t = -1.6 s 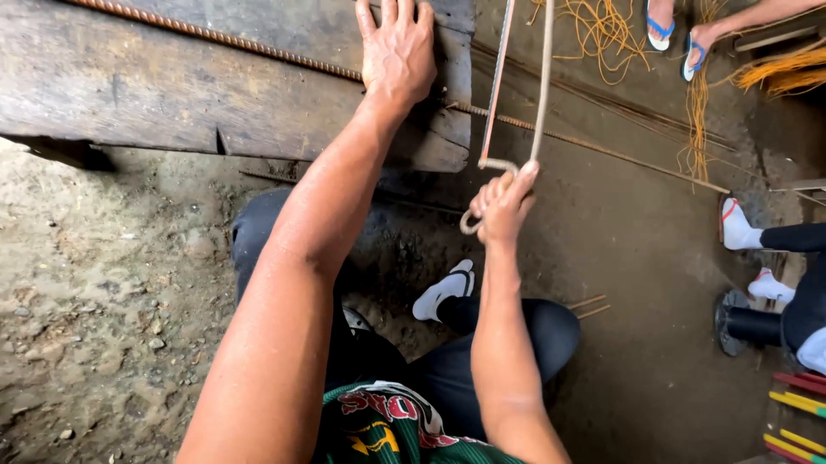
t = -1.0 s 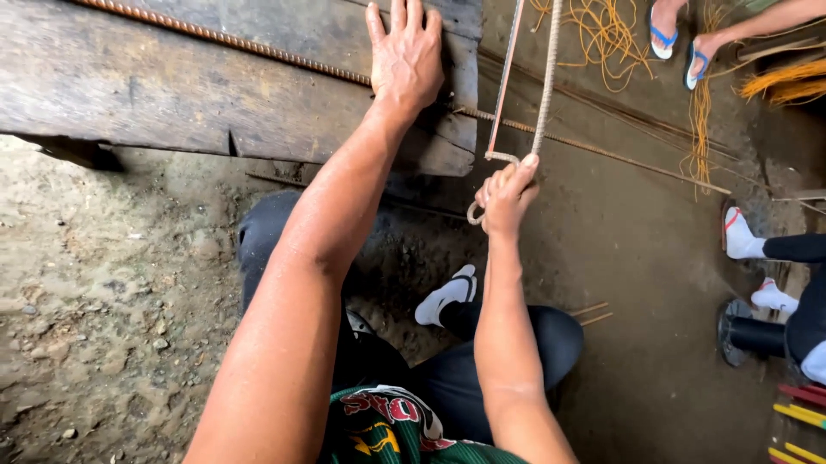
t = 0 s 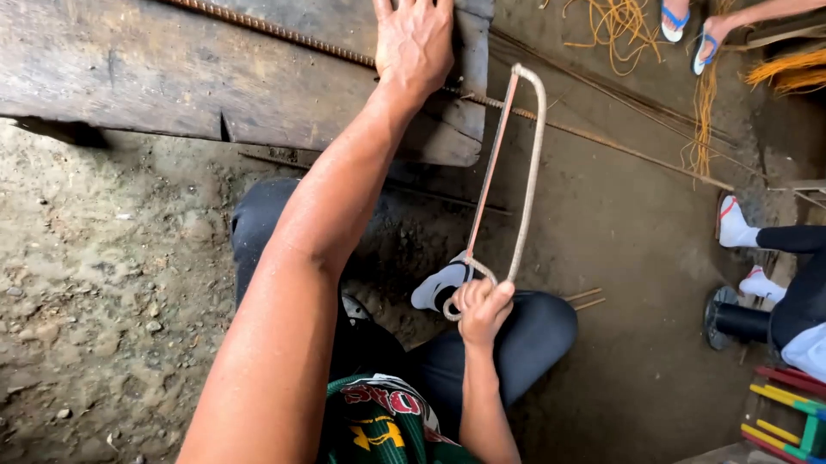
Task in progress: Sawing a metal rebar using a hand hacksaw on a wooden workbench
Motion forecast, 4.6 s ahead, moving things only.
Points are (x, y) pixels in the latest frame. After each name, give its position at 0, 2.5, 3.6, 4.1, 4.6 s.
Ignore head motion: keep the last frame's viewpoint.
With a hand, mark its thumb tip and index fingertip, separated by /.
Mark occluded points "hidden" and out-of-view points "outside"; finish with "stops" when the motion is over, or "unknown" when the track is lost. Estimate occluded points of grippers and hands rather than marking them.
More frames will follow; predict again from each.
hand hacksaw with bent rebar frame: (533, 180) (519, 124) (505, 153) (504, 175) (530, 90)
left hand: (426, 33)/(445, 2) (449, 19)/outside (442, 20)/outside stops
right hand: (512, 280)/(486, 296) (491, 224)/(489, 214) (485, 254)/(482, 250) (481, 279)/(475, 273) (497, 193)/(495, 174)

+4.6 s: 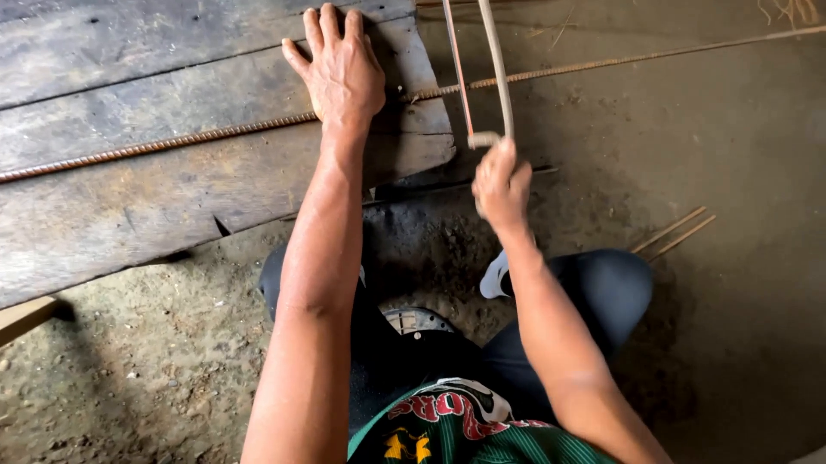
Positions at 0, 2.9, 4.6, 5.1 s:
hand hacksaw with bent rebar frame: (497, 54) (524, 137) (484, 26) (501, 132)
left hand: (361, 47)/(357, 27) (355, 63)/(370, 45) (355, 47)/(359, 23) (360, 39)/(360, 16)
right hand: (508, 168)/(497, 151) (533, 251)/(506, 246) (505, 156)/(488, 136) (524, 231)/(529, 253)

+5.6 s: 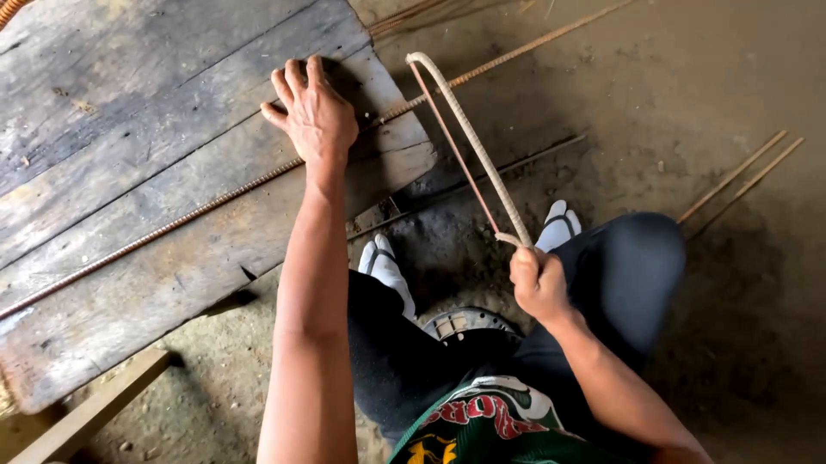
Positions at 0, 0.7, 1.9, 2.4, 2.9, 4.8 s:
hand hacksaw with bent rebar frame: (478, 150) (475, 153) (450, 89) (421, 24) (446, 65) (481, 149)
left hand: (320, 95)/(317, 64) (319, 108)/(314, 65) stops
right hand: (515, 254)/(532, 275) (513, 256)/(530, 275) (486, 200)/(476, 202) (456, 121)/(447, 137) (487, 167)/(463, 169) (517, 254)/(523, 264)

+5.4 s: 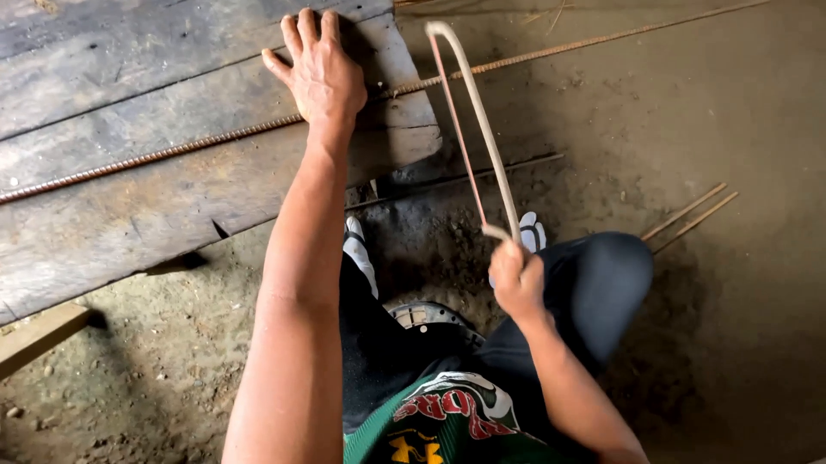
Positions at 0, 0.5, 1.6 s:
hand hacksaw with bent rebar frame: (487, 131) outside (437, 8)
left hand: (330, 68)/(333, 24) (338, 65)/(340, 14) (347, 59)/(336, 14)
right hand: (502, 241)/(507, 267) (473, 114)/(474, 139) (456, 120)/(453, 153)

